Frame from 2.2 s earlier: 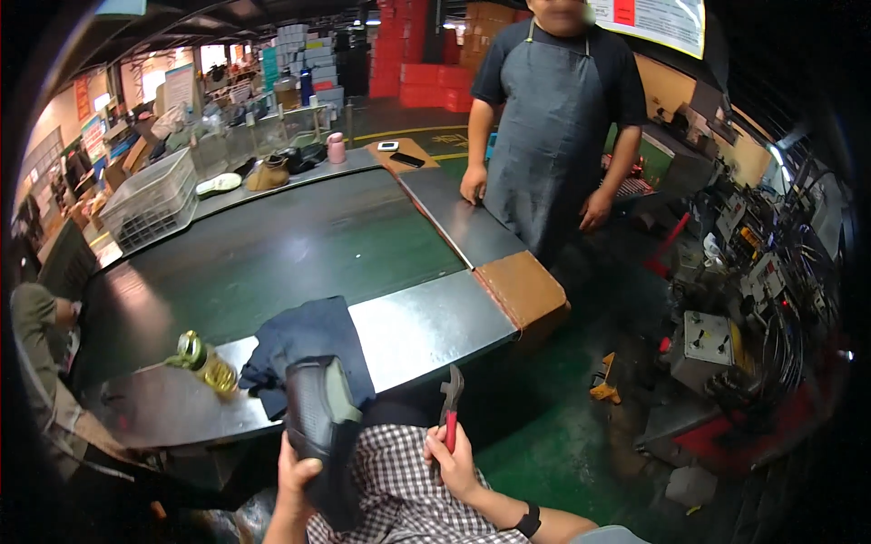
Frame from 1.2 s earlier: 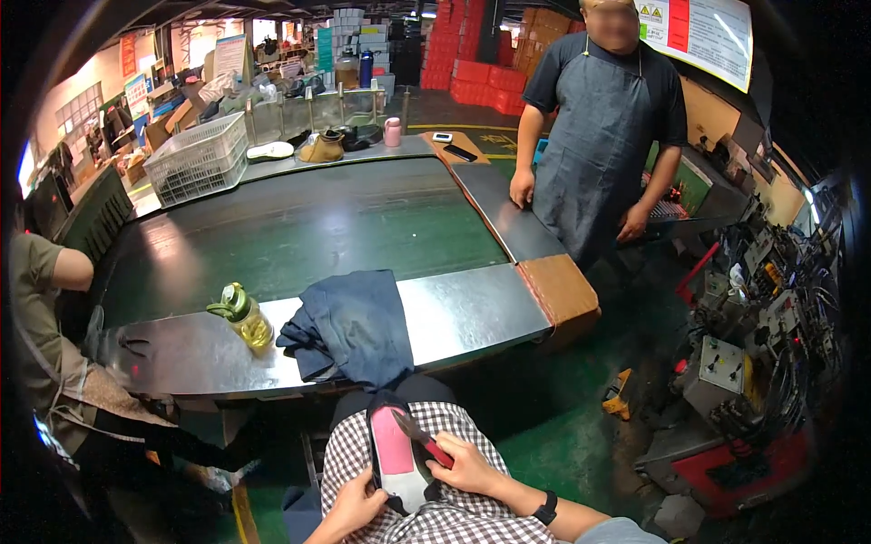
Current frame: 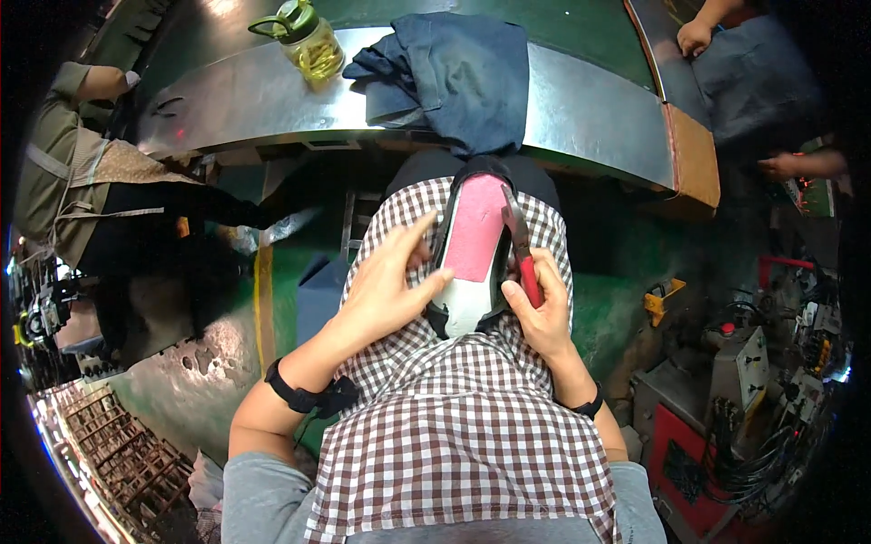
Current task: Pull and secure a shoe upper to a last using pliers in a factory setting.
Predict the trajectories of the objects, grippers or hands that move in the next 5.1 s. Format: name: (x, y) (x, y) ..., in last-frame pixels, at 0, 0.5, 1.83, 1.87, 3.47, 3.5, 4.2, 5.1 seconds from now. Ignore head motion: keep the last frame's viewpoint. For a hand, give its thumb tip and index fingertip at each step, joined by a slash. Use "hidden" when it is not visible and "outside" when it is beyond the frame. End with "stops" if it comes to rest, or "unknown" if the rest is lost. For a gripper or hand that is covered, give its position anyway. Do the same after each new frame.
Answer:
black shoe on green last with pink insole: (472, 248) (478, 260) (432, 221) (427, 214) (329, 270) (326, 278) (390, 279) (467, 302)
red-handled lasting pliers: (521, 249) (544, 256) (521, 280) (519, 280) (527, 365) (528, 367) (529, 265) (497, 246)
left hand: (446, 278)/(428, 217) (477, 199)/(492, 152) (482, 270)/(425, 162) (482, 270)/(420, 163) (464, 371)/(437, 299) (450, 375)/(434, 314) (365, 253)/(361, 219) (417, 234)/(452, 211)
right hand: (501, 285)/(518, 284) (552, 298)/(535, 297) (506, 310)/(506, 306) (503, 312)/(504, 303) (523, 358)/(535, 351) (527, 360)/(540, 353) (506, 301)/(513, 294) (463, 350)/(475, 252)

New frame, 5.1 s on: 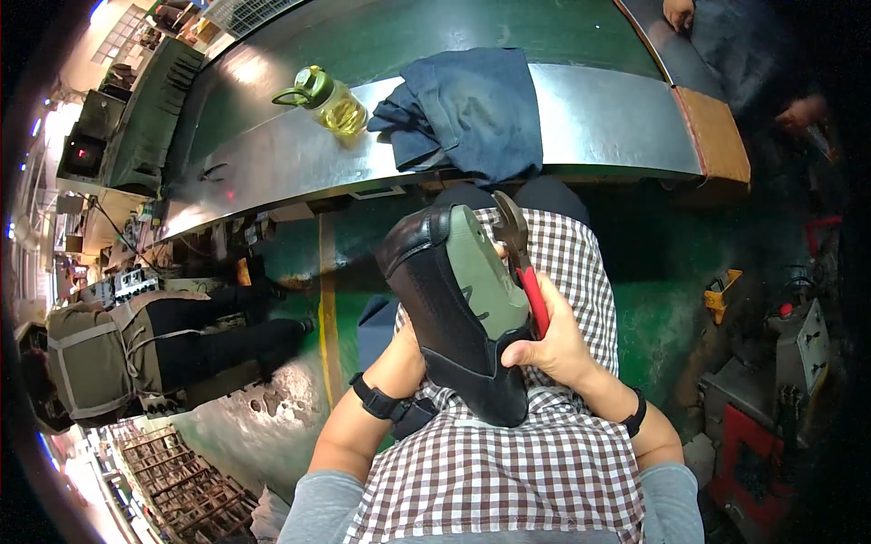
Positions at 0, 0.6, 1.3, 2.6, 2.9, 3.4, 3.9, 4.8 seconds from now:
black shoe on green last with pink insole: (459, 310) (498, 302) (507, 305) (698, 131) (703, 116) hidden hidden hidden
red-handled lasting pliers: (523, 265) (551, 278) (545, 275) (740, 140) (735, 129) (658, 223) (596, 210) (609, 215)
left hand: (453, 265)/(484, 239) (416, 239)/(487, 230) (472, 285)/(470, 231) (439, 249)/(429, 222) (439, 247)/(432, 221) (473, 257)/(447, 209) (469, 277)/(460, 241) (460, 196)/(492, 178)
right hand: (496, 365)/(507, 274) (538, 346)/(530, 289) (505, 334)/(523, 292) (704, 126)/(714, 144) (709, 134)/(721, 144) (641, 227)/(637, 234) (569, 233)/(570, 240) (582, 234)/(583, 243)

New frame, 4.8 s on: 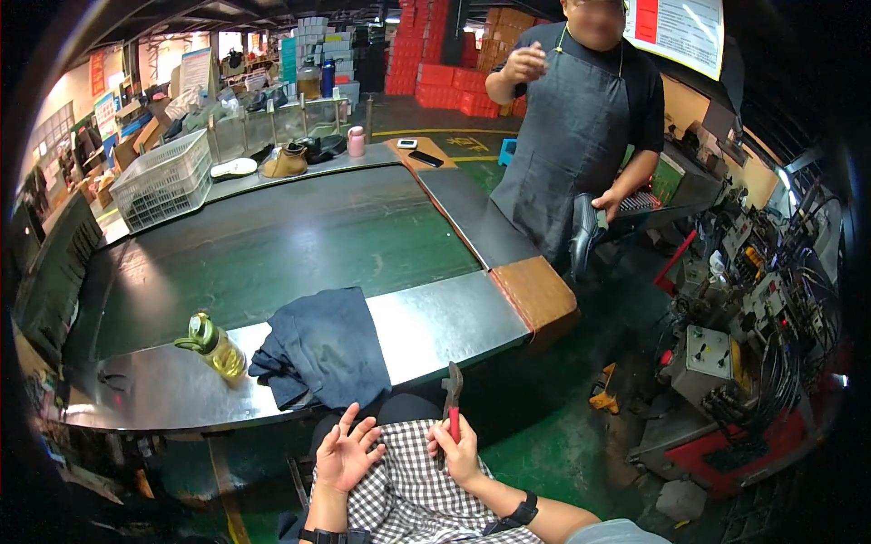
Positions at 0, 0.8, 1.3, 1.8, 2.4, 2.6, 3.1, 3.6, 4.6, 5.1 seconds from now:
red-handled lasting pliers: (453, 405) (454, 404) (461, 406) (451, 414) (424, 420) (421, 418) (409, 425) (398, 428) (375, 444) (364, 439)
right hand: (436, 428)/(441, 433) (437, 427)/(442, 432) (446, 426)/(452, 429) (431, 448)/(437, 438) (418, 448)/(426, 443) (414, 447)/(423, 442) (406, 453)/(420, 446) (405, 453)/(410, 443) (393, 468)/(395, 456) (397, 472)/(396, 459)

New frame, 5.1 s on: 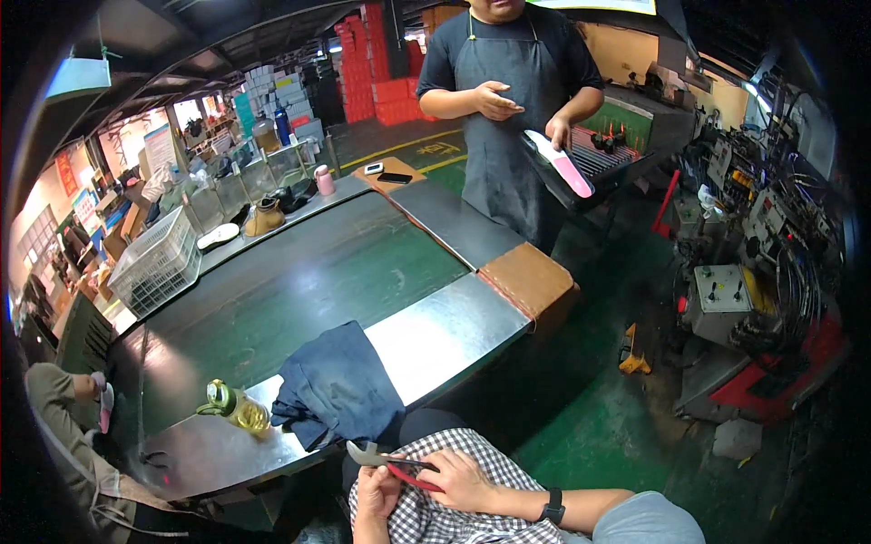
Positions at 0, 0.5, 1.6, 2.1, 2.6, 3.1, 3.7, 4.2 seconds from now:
red-handled lasting pliers: (388, 464) (389, 466) (434, 429) (433, 440) (426, 437) (424, 440) (435, 431) (434, 431)
left hand: (389, 469)/(390, 457) (385, 466)/(390, 453) (331, 455)/(368, 426) (335, 457)/(369, 430) (347, 458)/(370, 433) (350, 461)/(372, 435) (371, 457)/(388, 465) (391, 457)/(401, 435)
right hand: (426, 488)/(422, 476) (417, 488)/(423, 478) (438, 454)/(438, 453) (436, 458)/(438, 455) (432, 460)/(435, 455) (431, 462)/(433, 457) (440, 456)/(443, 456) (440, 455)/(441, 454)

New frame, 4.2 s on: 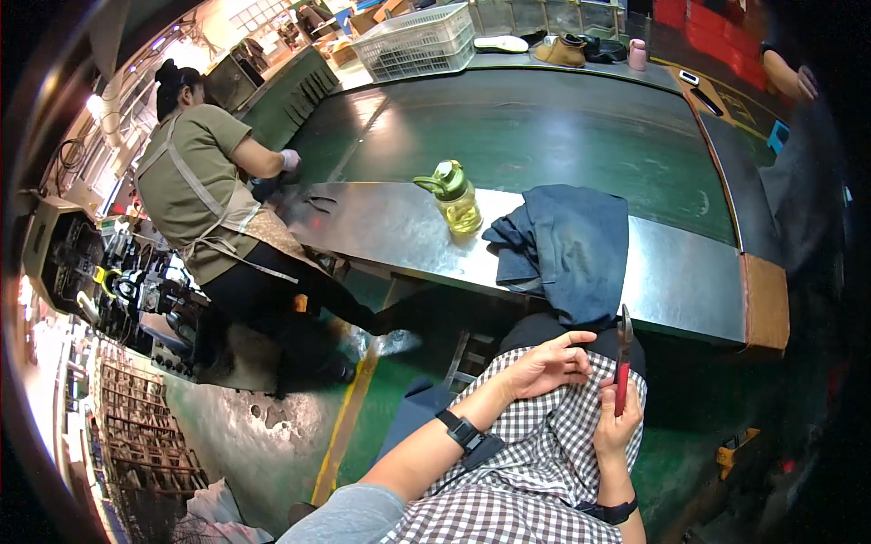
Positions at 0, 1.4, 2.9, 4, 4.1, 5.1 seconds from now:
red-handled lasting pliers: (623, 360) (603, 360) (597, 360) (616, 360) stops
left hand: (572, 351)/(593, 337) (558, 345)/(579, 337) (554, 341)/(560, 353) unknown
right hand: (607, 386)/(607, 385) (590, 388)/(599, 384) (586, 387)/(596, 384) (599, 384)/(604, 383) stops

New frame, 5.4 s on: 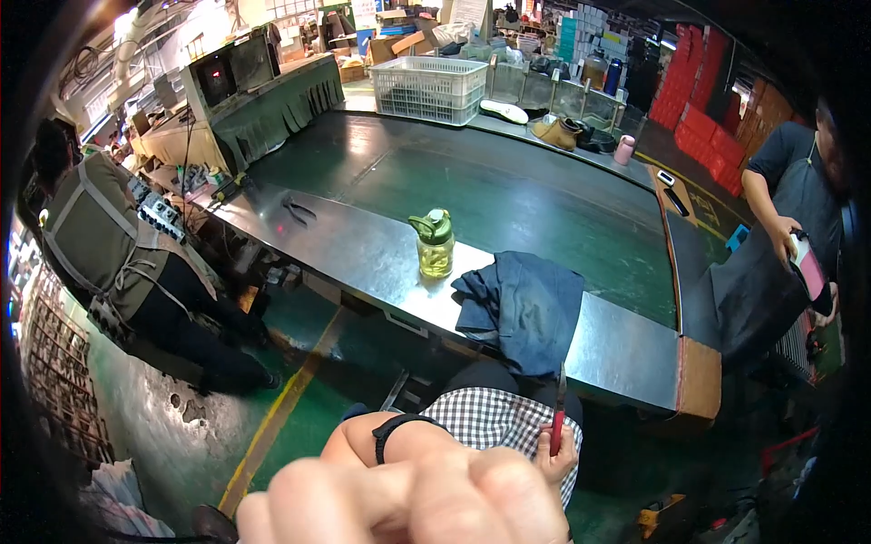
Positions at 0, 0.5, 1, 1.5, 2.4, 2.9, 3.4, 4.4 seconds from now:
red-handled lasting pliers: (559, 411) (595, 412) (578, 410) stops
left hand: outside (558, 379)/(562, 349) (509, 386)/(508, 376) stops
right hand: (543, 430)/(548, 431) (573, 432)/(564, 435) (559, 429)/(551, 430) stops

